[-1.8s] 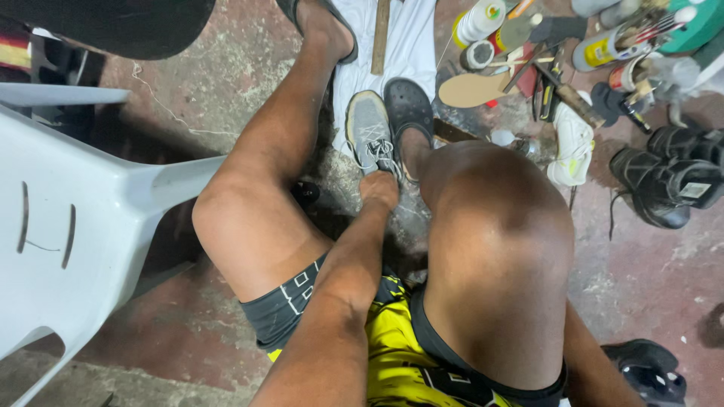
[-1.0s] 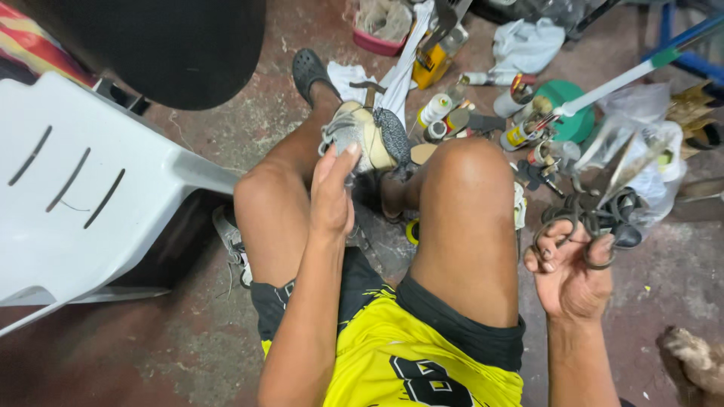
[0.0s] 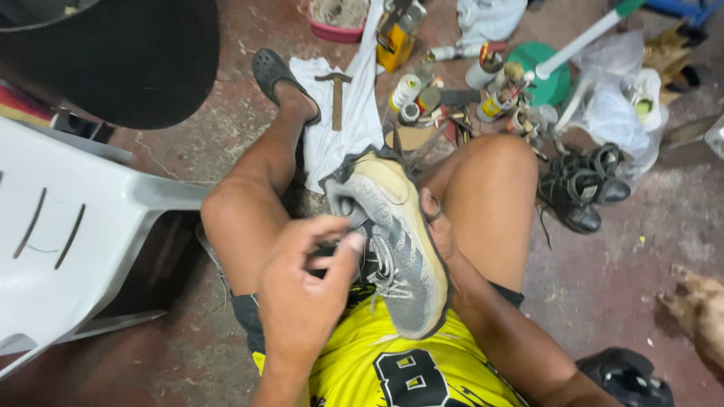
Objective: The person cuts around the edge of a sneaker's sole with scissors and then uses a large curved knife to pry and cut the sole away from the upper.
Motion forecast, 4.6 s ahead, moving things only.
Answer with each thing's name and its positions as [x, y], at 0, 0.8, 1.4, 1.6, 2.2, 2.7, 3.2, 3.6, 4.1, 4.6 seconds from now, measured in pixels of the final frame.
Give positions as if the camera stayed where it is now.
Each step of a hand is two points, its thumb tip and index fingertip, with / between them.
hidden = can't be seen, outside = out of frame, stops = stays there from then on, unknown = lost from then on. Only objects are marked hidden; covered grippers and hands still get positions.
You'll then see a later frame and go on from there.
gray sneaker with cream midsole and black sole: [394, 243] [400, 260] [380, 256] [352, 248] [344, 255] [345, 265] [353, 256] [358, 254] [362, 258] [370, 257]
large metal scissors: [403, 164] [417, 179] [395, 177] [414, 178] [378, 224] [391, 227] [393, 225] [406, 228] [411, 239] [411, 233]
left hand: [362, 235]/[353, 210] [249, 174]/[246, 179] [376, 221]/[363, 220] [363, 229]/[348, 235] [354, 228]/[333, 247] [358, 230]/[334, 245] [371, 231]/[351, 241] [376, 236]/[358, 247] [380, 238]/[361, 248] [392, 247]/[371, 260]
right hand: [431, 190]/[380, 191] [429, 208]/[384, 215] [405, 212]/[372, 206] [402, 218]/[397, 219] [379, 277]/[417, 266] [399, 275]/[429, 260] [396, 274]/[429, 263] [416, 277]/[450, 265] [427, 283]/[448, 285] [412, 284]/[452, 271]

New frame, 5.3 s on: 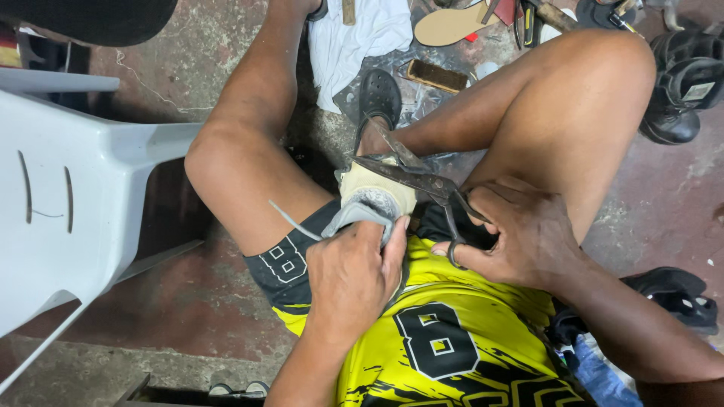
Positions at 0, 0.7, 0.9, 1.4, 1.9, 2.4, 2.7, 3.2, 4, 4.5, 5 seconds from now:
gray sneaker with cream midsole and black sole: [373, 215] [392, 216] [393, 217] [395, 214] [398, 214] [401, 217] [404, 215] [387, 222] [396, 216] [356, 195] [374, 190]
large metal scissors: [432, 185] [462, 197] [461, 197] [468, 189] [464, 187] [472, 189] [477, 187] [502, 101] [441, 111] [417, 124] [443, 102]
left hand: [404, 222]/[380, 239] [421, 240]/[394, 257] [421, 240]/[396, 254] [425, 236]/[393, 254] [428, 241]/[392, 260] [428, 245]/[399, 255] [429, 245]/[397, 256] [412, 247]/[386, 256] [426, 257]/[424, 234] [369, 225]/[362, 174] [397, 229]/[391, 192]
right hand: [444, 251]/[487, 224] [479, 264]/[519, 219] [477, 267]/[522, 221] [492, 258]/[524, 217] [494, 255]/[517, 200] [503, 249]/[517, 198] [516, 248]/[527, 204] [510, 188]/[507, 180] [463, 216]/[453, 200] [414, 214]/[427, 208] [447, 182]/[449, 182]

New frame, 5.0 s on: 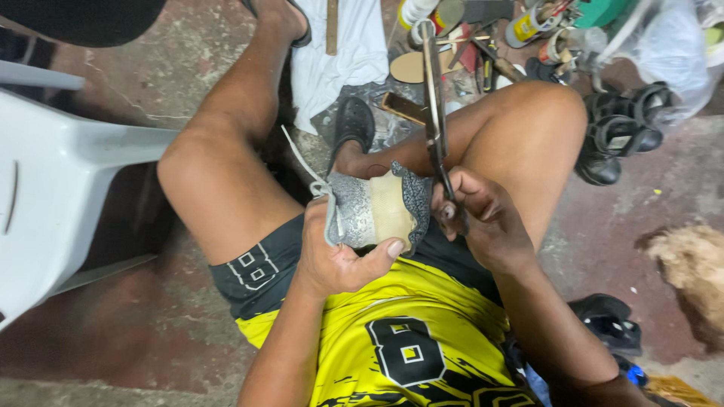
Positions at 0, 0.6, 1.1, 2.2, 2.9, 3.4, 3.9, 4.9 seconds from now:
gray sneaker with cream midsole and black sole: [376, 210] [391, 199] [366, 201] [341, 215] [333, 168] [310, 131] [289, 107] [322, 130]
large metal scissors: [437, 136] [454, 139] [416, 155] hidden hidden hidden hidden hidden
left hand: [396, 247]/[391, 213] [414, 225]/[410, 203] [365, 206]/[370, 185] [334, 222]/[347, 196] [373, 200]/[352, 185] [274, 112]/[288, 99] [208, 87]/[232, 59] [230, 105]/[254, 82]
right hand: [439, 207]/[439, 207] [445, 206]/[446, 200] [412, 226]/[421, 219] unknown

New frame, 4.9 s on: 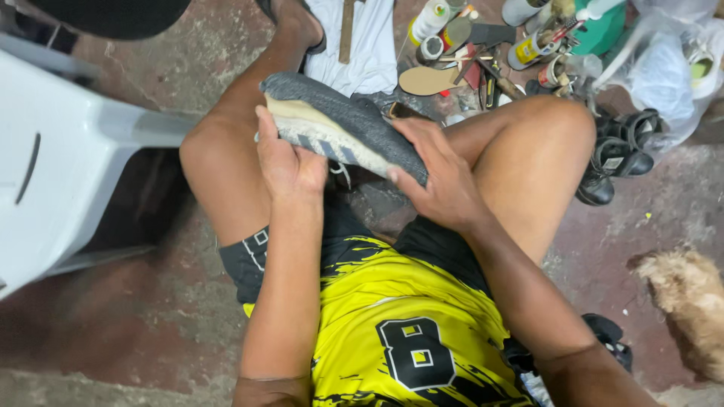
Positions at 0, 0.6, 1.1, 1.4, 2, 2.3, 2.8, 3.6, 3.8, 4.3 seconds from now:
gray sneaker with cream midsole and black sole: [343, 130] [352, 154] [349, 158] [337, 154] [256, 123] [323, 108] [350, 126] [363, 175] [356, 169] [359, 159]
large metal scissors: hidden hidden hidden hidden [468, 199] [458, 190] [467, 191] [501, 195] [492, 192] [488, 191]
left hand: [256, 104]/[280, 84] [361, 135]/[328, 122] [340, 135]/[335, 116] [313, 132]/[313, 111] [214, 140]/[238, 121] [239, 161]/[264, 121] [238, 191]/[294, 157] [277, 221]/[314, 175] [284, 212]/[304, 162] [292, 197]/[302, 156]
right hand: [398, 176]/[407, 125] [416, 157]/[385, 165] [410, 172]/[391, 159] [592, 179]/[567, 157] [461, 222]/[458, 227] [441, 233]/[448, 236] [447, 224]/[439, 228] [497, 256]/[536, 240] [484, 251]/[531, 224] [481, 256]/[525, 225]

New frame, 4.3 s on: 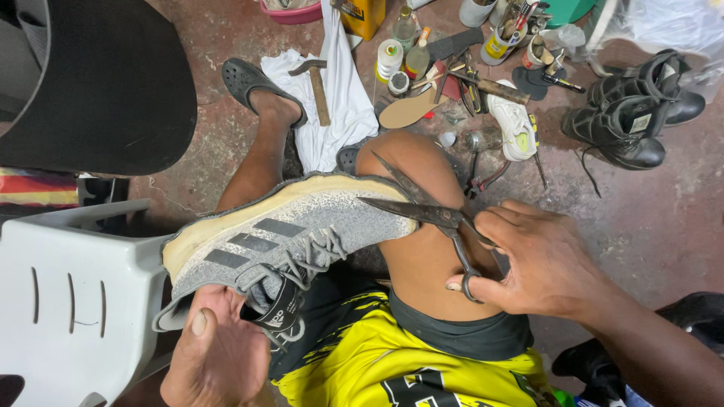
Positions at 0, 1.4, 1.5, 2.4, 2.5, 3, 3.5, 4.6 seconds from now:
gray sneaker with cream midsole and black sole: [283, 240] [284, 230] [285, 229] [288, 225] [291, 228] [292, 225] stops
large metal scissors: [441, 216] [441, 211] [443, 211] [442, 200] [441, 201] [439, 198] [433, 193] [433, 190]
left hand: [196, 311]/[245, 248] [249, 282]/[245, 271] [250, 277]/[247, 264] [267, 272]/[256, 227] [274, 273]/[261, 228] [279, 271]/[262, 225] [293, 268]/[268, 225] [297, 266]/[269, 221]
right hand: [452, 285]/[490, 240] [461, 273]/[500, 244] [464, 270]/[501, 245] [464, 262]/[503, 235] [462, 263]/[500, 229] [467, 264]/[504, 229] [458, 261]/[495, 218] [463, 260]/[499, 221]

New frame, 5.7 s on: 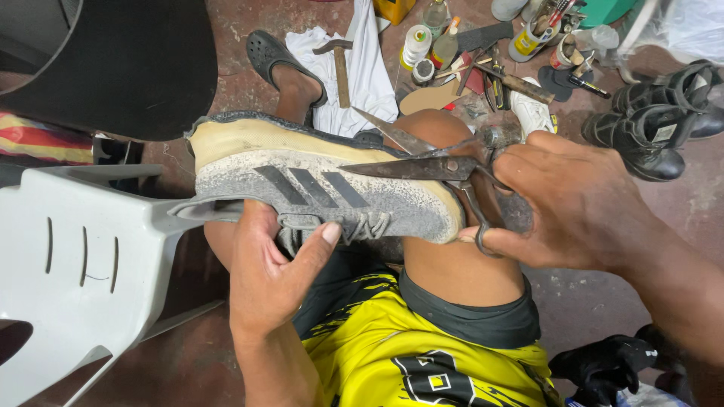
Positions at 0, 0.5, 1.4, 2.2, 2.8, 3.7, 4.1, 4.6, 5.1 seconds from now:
gray sneaker with cream midsole and black sole: [319, 181] [321, 180] [325, 187] [344, 207] [326, 235] [350, 275] [333, 277] [304, 269] [283, 264]
large metal scissors: [452, 168] [459, 170] [455, 169] [436, 190] [440, 181] [415, 196] [592, 96] [500, 194] [480, 192]
left hand: [329, 226]/[308, 184] [332, 224]/[316, 189] [340, 230]/[323, 191] [336, 222]/[333, 200] [311, 251]/[316, 217] [297, 263]/[319, 221] [271, 252]/[293, 222] [250, 253]/[271, 231] [243, 233]/[266, 213]
right hand: [487, 233]/[518, 188] [485, 234]/[523, 201] [482, 229]/[516, 195] [478, 258]/[508, 220] [464, 247]/[475, 242] [453, 254]/[437, 248] [583, 157]/[576, 167] [495, 211]/[502, 228] [478, 210]/[486, 212]

